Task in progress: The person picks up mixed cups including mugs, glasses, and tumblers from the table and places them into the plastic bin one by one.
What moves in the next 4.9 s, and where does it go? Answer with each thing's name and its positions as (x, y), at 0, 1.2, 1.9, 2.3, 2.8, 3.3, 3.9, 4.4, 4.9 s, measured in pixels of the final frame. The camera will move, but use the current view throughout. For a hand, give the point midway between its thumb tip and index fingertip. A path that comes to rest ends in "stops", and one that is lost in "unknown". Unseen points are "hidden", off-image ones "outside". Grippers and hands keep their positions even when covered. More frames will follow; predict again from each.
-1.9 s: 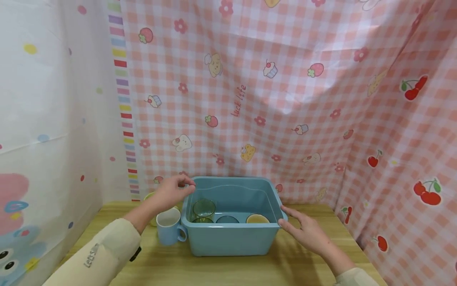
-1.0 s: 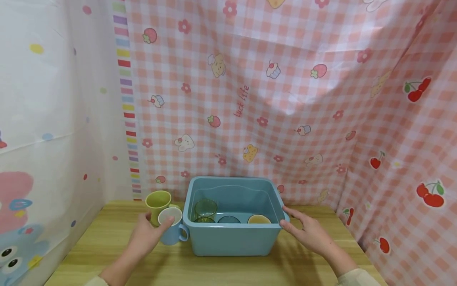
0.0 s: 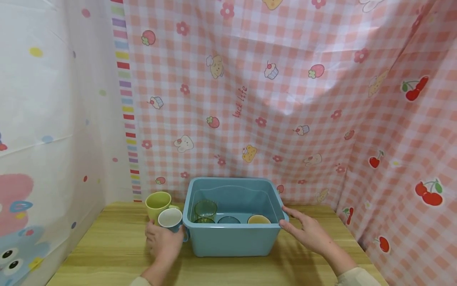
light blue mug: (171, 225) (171, 224) (173, 234) (172, 236) (172, 235) (172, 235) (171, 238) (169, 239) (167, 240)
left hand: (169, 221) (171, 221) (168, 228) (162, 231) (158, 229) (161, 231) (161, 232) (159, 232) (157, 232)

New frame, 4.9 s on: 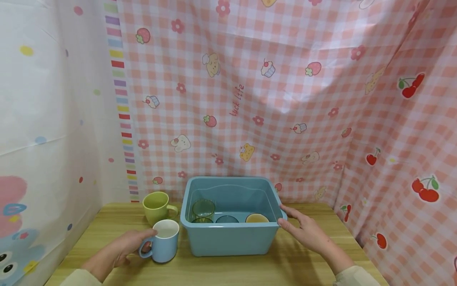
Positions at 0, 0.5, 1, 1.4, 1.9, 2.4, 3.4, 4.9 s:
light blue mug: (165, 241) (164, 240) (156, 229) (150, 210) (152, 187) (170, 173) (217, 175) (239, 196)
left hand: (155, 233) (152, 233) (141, 226) (133, 210) (137, 192) (157, 179) (204, 176) (227, 191)

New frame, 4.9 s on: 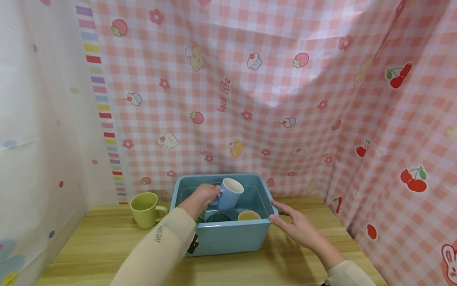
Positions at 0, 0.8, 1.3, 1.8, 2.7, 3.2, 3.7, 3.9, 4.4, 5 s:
light blue mug: (229, 194) (227, 199) (227, 202) (228, 203) (227, 205) (226, 207) stops
left hand: (217, 189) (217, 195) (218, 198) (218, 201) (215, 208) unknown

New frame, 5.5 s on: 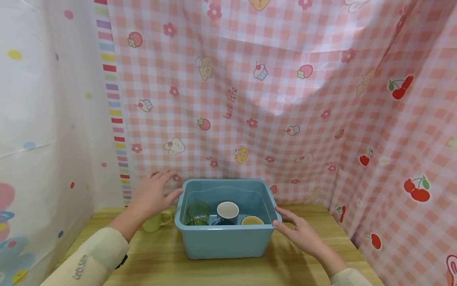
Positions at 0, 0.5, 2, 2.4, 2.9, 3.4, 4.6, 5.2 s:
left hand: (180, 180) (172, 181) (138, 193) (139, 197) (136, 205) (141, 217) (154, 209) (153, 210)

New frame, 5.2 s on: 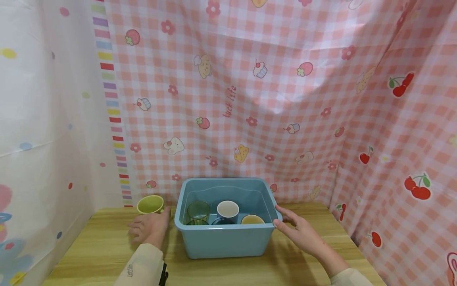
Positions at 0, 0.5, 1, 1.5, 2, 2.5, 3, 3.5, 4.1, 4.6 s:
yellow-green ceramic mug: (151, 210) (155, 209) (157, 210) (160, 211) (161, 211) (162, 212) (162, 214) (158, 219) stops
left hand: (153, 210) (154, 212) (157, 215) (157, 213) (157, 214) (157, 221) (156, 219) (150, 224) stops

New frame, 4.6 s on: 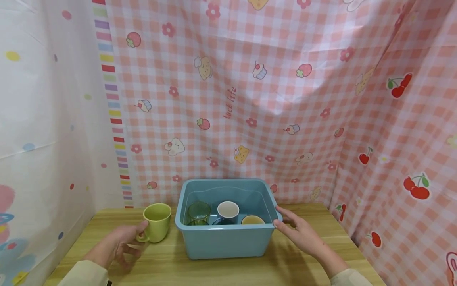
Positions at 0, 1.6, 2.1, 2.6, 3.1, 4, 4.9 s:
yellow-green ceramic mug: (158, 222) hidden (155, 217) (155, 203) (160, 190) (180, 176) (212, 174)

